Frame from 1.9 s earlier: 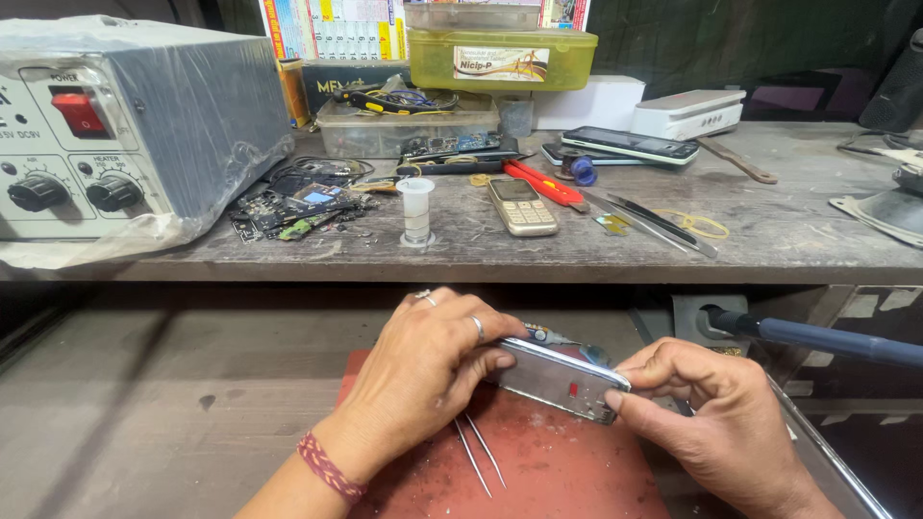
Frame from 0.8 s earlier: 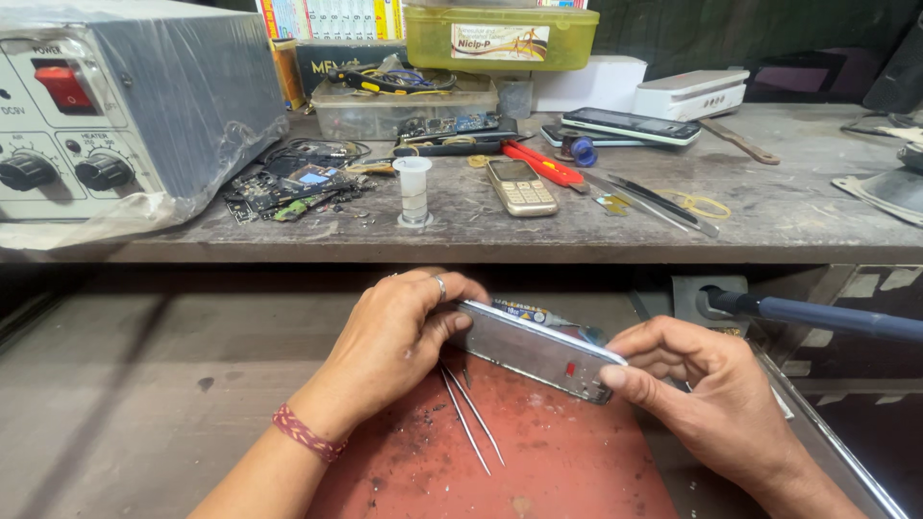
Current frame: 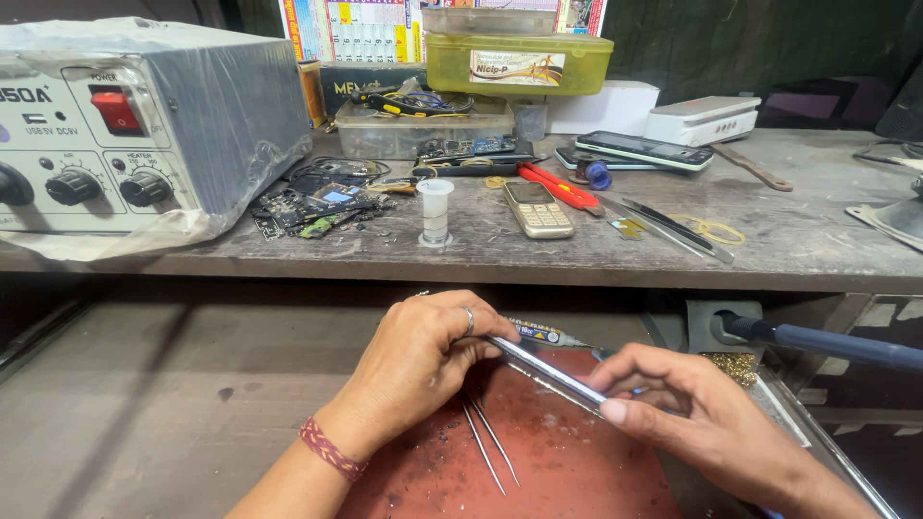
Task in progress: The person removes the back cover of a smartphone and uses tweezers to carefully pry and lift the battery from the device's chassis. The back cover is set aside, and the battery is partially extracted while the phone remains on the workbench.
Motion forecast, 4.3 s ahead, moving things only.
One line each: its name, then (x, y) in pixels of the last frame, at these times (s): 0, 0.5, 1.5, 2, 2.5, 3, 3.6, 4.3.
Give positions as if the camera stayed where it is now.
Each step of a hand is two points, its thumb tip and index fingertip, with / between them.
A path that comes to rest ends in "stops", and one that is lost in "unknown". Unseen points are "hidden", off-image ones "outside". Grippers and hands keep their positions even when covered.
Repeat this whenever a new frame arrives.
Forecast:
black smartphone body: (551, 383) (569, 403) (565, 407) (561, 430) (558, 431) (558, 432) (563, 431) (565, 431)
purple phone back cover with white inside: (551, 372) (566, 388) (564, 391) (562, 413) (558, 416) (561, 418) (568, 426) (570, 429)
left hand: (492, 348)/(511, 333) (486, 344)/(513, 330) (505, 367)/(519, 327) (499, 380)/(516, 343) (497, 391)/(516, 350) (495, 407)/(512, 351) (498, 408)/(515, 338) (497, 395)/(499, 324)
right hand: (607, 412)/(607, 393) (547, 392)/(531, 359) (550, 417)/(552, 352) (545, 451)/(559, 355) (546, 452)/(554, 353) (535, 455)/(561, 376) (525, 424)/(545, 360) (514, 417)/(541, 346)

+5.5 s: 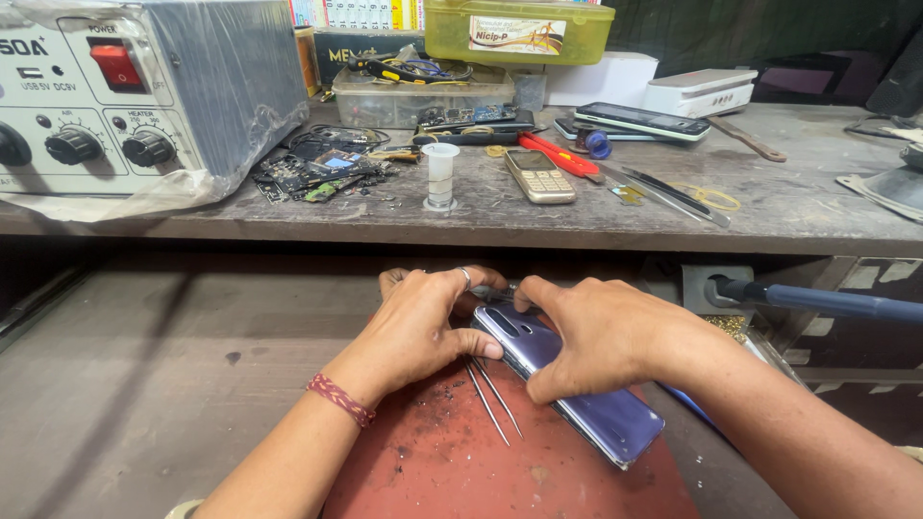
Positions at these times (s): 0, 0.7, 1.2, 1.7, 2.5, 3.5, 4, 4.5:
purple phone back cover with white inside: (568, 386) (571, 383) (578, 387) (581, 386) (572, 375) (552, 301) (547, 344) (363, 384)
left hand: (502, 356)/(498, 288) (502, 351)/(499, 304) (506, 348)/(501, 307) (506, 348)/(498, 306) (494, 352)/(501, 300) (483, 287)/(484, 285) (454, 312)/(470, 304) (338, 276)/(350, 288)
right hand: (536, 400)/(522, 302) (576, 433)/(519, 319) (592, 428)/(526, 329) (612, 449)/(529, 336) (571, 419)/(512, 335) (573, 275)/(546, 256) (564, 303)/(550, 302) (486, 311)/(487, 322)

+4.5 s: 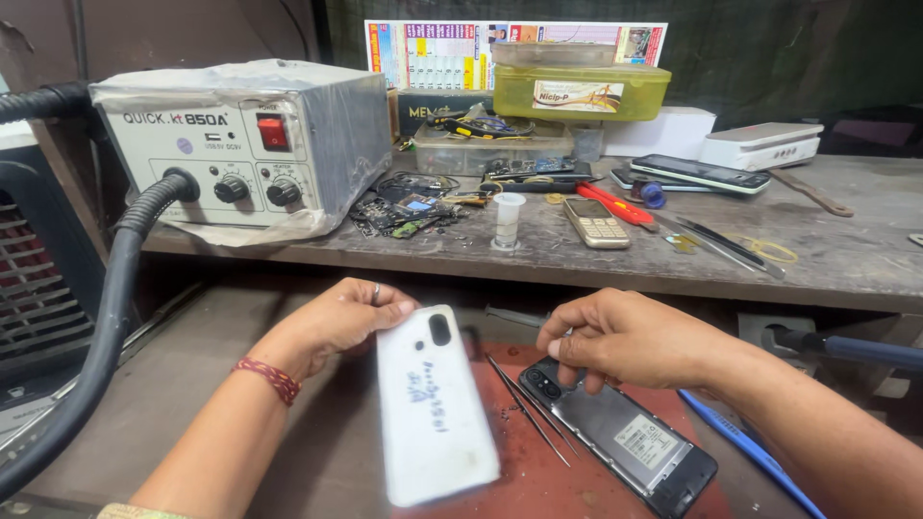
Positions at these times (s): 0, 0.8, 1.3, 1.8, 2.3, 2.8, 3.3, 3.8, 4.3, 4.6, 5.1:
black smartphone body: (616, 437) (617, 438) (614, 441) (619, 442) (621, 443) (621, 443) (623, 448) (620, 451) (629, 457) stops
purple phone back cover with white inside: (433, 405) (404, 413) (420, 441) stops
silver metal battery shield with label: (620, 434) (623, 436) (618, 439) (625, 442) (628, 442) (628, 442) (626, 445) (624, 449) (632, 454) stops
metal tweezers: (528, 409) (528, 409) (528, 409) (530, 416) (533, 391) (598, 358) (632, 333) stops
left hand: (411, 308)/(420, 319) (428, 343)/(439, 324) (472, 369)/(495, 362) (474, 367)/(493, 365) (486, 326)/(494, 323) (549, 336)/(552, 295) (544, 423)/(574, 369) (545, 427)/(594, 388) (547, 432)/(595, 359) (550, 434)/(598, 359) (551, 434)/(602, 361)
right hand: (547, 348)/(547, 359) (555, 369)/(550, 354) (554, 371)/(550, 360) (534, 379)/(529, 364) (528, 388)/(527, 367) (588, 369)/(588, 362) (623, 338)/(621, 332) (623, 348)/(611, 332) stops

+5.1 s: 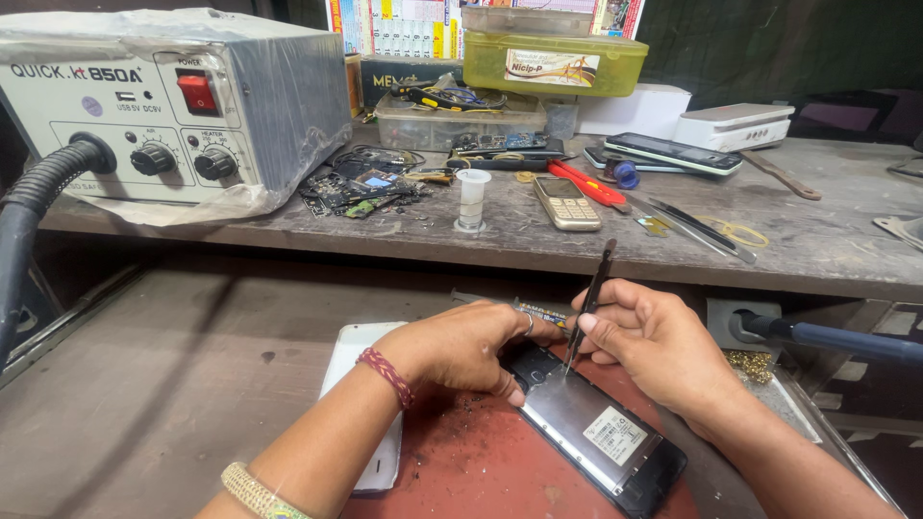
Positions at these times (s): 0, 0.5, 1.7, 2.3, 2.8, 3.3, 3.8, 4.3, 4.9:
black smartphone body: (591, 425) (593, 430) (598, 440) (601, 464) (606, 485) stops
silver metal battery shield with label: (593, 424) (594, 427) (599, 438) (601, 462) (603, 484) (604, 488) stops
metal tweezers: (590, 307) (597, 308) (610, 315) (628, 337) (627, 346) (604, 339) stops
left hand: (515, 409)/(567, 336) (515, 411)/(568, 346) (514, 419)/(559, 369) (516, 437)/(559, 385) (516, 458)/(565, 402) stops
right hand: (583, 318)/(575, 311) (595, 321)/(579, 314) (605, 325)/(593, 322) (621, 352)/(608, 341) (620, 360)/(604, 348) (604, 352)/(584, 349) (607, 347)/(591, 348) stops

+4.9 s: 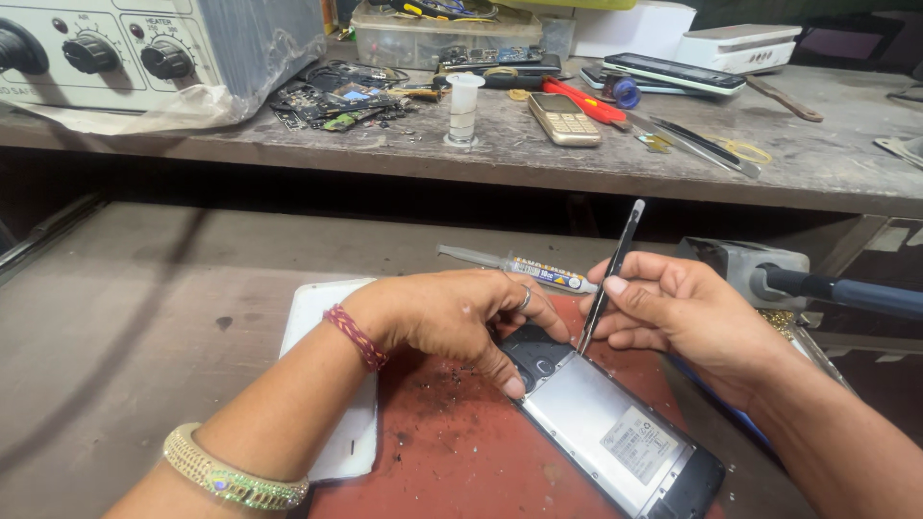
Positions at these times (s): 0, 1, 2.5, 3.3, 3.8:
silver metal battery shield with label: (607, 431) (607, 429) (600, 455) (594, 441) (510, 352)
metal tweezers: (611, 277) (614, 281) (607, 302) (614, 288) (607, 241)
left hand: (514, 403)/(567, 345) (516, 405)/(568, 346) (518, 413)/(569, 347) (541, 380)/(574, 330) (496, 296)/(535, 267)
right hand: (617, 286)/(593, 286) (621, 286)/(597, 288) (604, 302)/(593, 317) (617, 289)/(603, 297) (619, 236)/(599, 244)

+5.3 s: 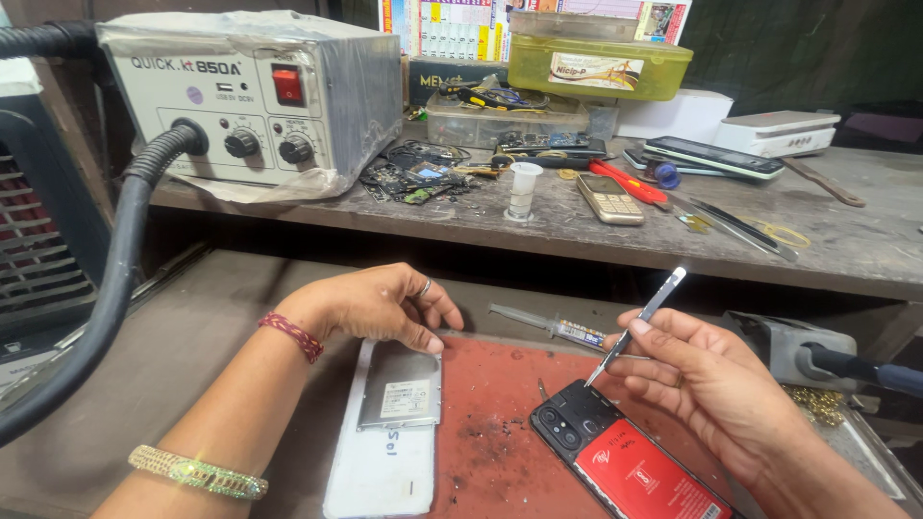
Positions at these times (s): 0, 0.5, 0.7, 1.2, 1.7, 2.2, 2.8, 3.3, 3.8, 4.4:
black smartphone body: (629, 470) (629, 470) (647, 492) (653, 496) (656, 496) (659, 502) (657, 500) (651, 501) (658, 513) (660, 513)
silver metal battery shield with label: (402, 383) (410, 402) stops
metal tweezers: (635, 327) (671, 342) (678, 351) (671, 356) (666, 356) (668, 353) (668, 360) (662, 351) (664, 346) (677, 359)
left hand: (437, 357)/(458, 332) (521, 419)/(565, 368) (545, 457)/(598, 394) (541, 463)/(608, 398) (543, 467)/(611, 408) (546, 464)/(615, 405) stops
right hand: (646, 324)/(628, 328) (677, 346)/(658, 346) (679, 360)/(659, 358) (668, 366)/(650, 363) (663, 372)/(640, 364) (659, 372)/(642, 373) (664, 370)/(645, 373) (655, 372)/(635, 369) (650, 384)/(636, 381) (658, 378)/(643, 388)

